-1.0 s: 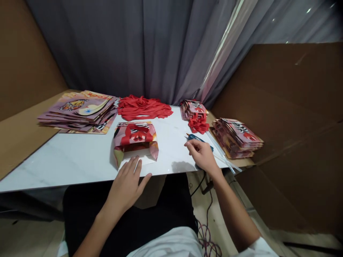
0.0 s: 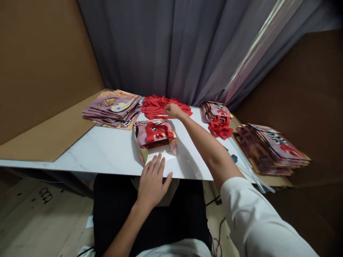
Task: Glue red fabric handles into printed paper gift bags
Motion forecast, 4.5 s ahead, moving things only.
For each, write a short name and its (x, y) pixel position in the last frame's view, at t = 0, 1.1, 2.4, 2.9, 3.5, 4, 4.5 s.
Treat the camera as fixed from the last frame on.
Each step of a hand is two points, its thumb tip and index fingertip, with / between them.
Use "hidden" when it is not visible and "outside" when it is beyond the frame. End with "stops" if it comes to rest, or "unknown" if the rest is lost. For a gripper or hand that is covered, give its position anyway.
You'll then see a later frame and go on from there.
open printed paper gift bag: (155, 139) (155, 139) (155, 139) (155, 139) (160, 144) (169, 148) (170, 150)
red fabric handle strip: hidden hidden (196, 186) (167, 165) (182, 231) (178, 170) (174, 184)
left hand: (169, 172)/(165, 157) (169, 171)/(164, 156) (168, 177)/(162, 158) (150, 178)/(157, 160) (155, 170)/(166, 164) (154, 171)/(150, 159) (158, 173)/(153, 160)

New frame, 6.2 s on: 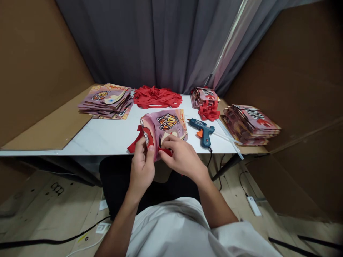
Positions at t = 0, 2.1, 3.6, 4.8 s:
open printed paper gift bag: (162, 128) (156, 130) (155, 124) (155, 121)
red fabric handle strip: (166, 151) (158, 152) (164, 155) (161, 148)
right hand: (160, 151)/(161, 155) (159, 132)/(159, 139) (156, 125)/(162, 127) (166, 139)/(161, 135)

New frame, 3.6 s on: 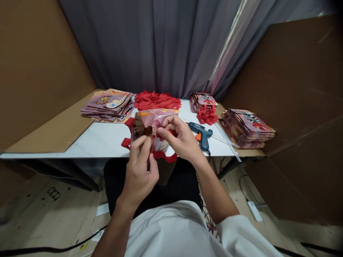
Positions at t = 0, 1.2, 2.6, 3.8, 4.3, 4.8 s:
red fabric handle strip: (163, 156) (161, 151) (156, 148) (165, 145) stops
left hand: (151, 156)/(154, 134) (156, 140)/(160, 138) (156, 147)/(154, 140) unknown
right hand: (156, 128)/(162, 130) (165, 142)/(161, 139) (159, 138)/(160, 134) (240, 128)/(251, 123) (297, 189)/(257, 186) (274, 234)/(238, 215)

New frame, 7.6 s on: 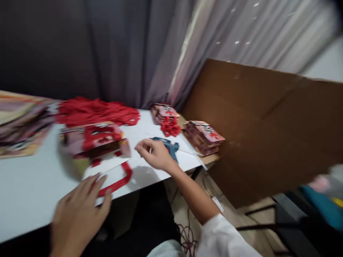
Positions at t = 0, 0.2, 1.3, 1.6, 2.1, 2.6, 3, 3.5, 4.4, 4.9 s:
red fabric handle strip: (119, 183) (112, 186) (109, 176) (109, 181) (110, 189) (111, 190) (113, 190) stops
right hand: (135, 144)/(135, 148) (121, 170)/(116, 170) (112, 166)/(111, 163) (110, 165)/(109, 159) (112, 165)/(109, 160) (121, 165)/(110, 163) (119, 164)/(110, 162) (114, 166)/(108, 159) (169, 156)/(173, 159) (164, 153)/(171, 159)

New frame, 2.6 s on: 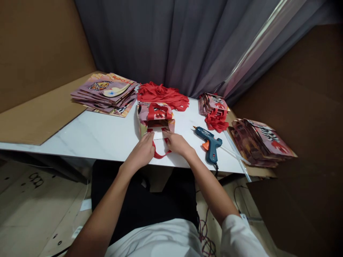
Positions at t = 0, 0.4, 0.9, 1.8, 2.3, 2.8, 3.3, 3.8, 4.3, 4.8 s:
blue hot glue gun: (210, 141) (210, 141) (210, 141) (209, 140) (210, 138) (222, 143) (190, 140) (172, 137) stops
left hand: (150, 145)/(155, 133) (153, 144)/(156, 135) (155, 143)/(155, 135) (155, 135)/(155, 131) unknown
right hand: (169, 141)/(162, 136) (168, 139)/(162, 135) (164, 139)/(161, 133) (210, 149)/(212, 153) (205, 144)/(210, 152) (215, 157)/(217, 155) (187, 160)/(183, 148) (168, 149)/(165, 146) stops

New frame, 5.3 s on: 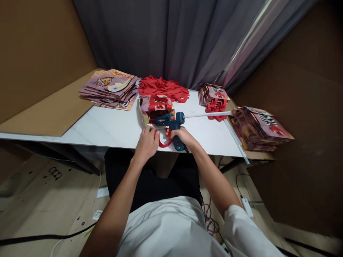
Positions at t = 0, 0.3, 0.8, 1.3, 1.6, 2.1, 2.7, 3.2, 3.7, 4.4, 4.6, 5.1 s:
blue hot glue gun: (172, 124) (172, 125) (172, 124) (172, 123) (172, 120) (170, 119) (172, 120) (169, 121) (181, 123) (190, 129) stops
left hand: (158, 132)/(159, 131) (158, 132)/(159, 132) (158, 133)/(160, 131) (158, 134)/(159, 131) (158, 134)/(159, 131) (158, 134)/(159, 132) (158, 134)/(160, 131) (158, 134)/(159, 131) (158, 134)/(160, 131) (162, 132)/(162, 132) (163, 125)/(166, 125) (164, 122)/(168, 123)
right hand: (171, 135)/(168, 133) (170, 135)/(167, 134) (171, 136)/(168, 134) (171, 134)/(169, 136) (171, 133)/(169, 134) (171, 131)/(171, 133) (172, 133)/(170, 134) (169, 134)/(166, 135) (178, 134)/(173, 130) (186, 141)/(183, 135) stops

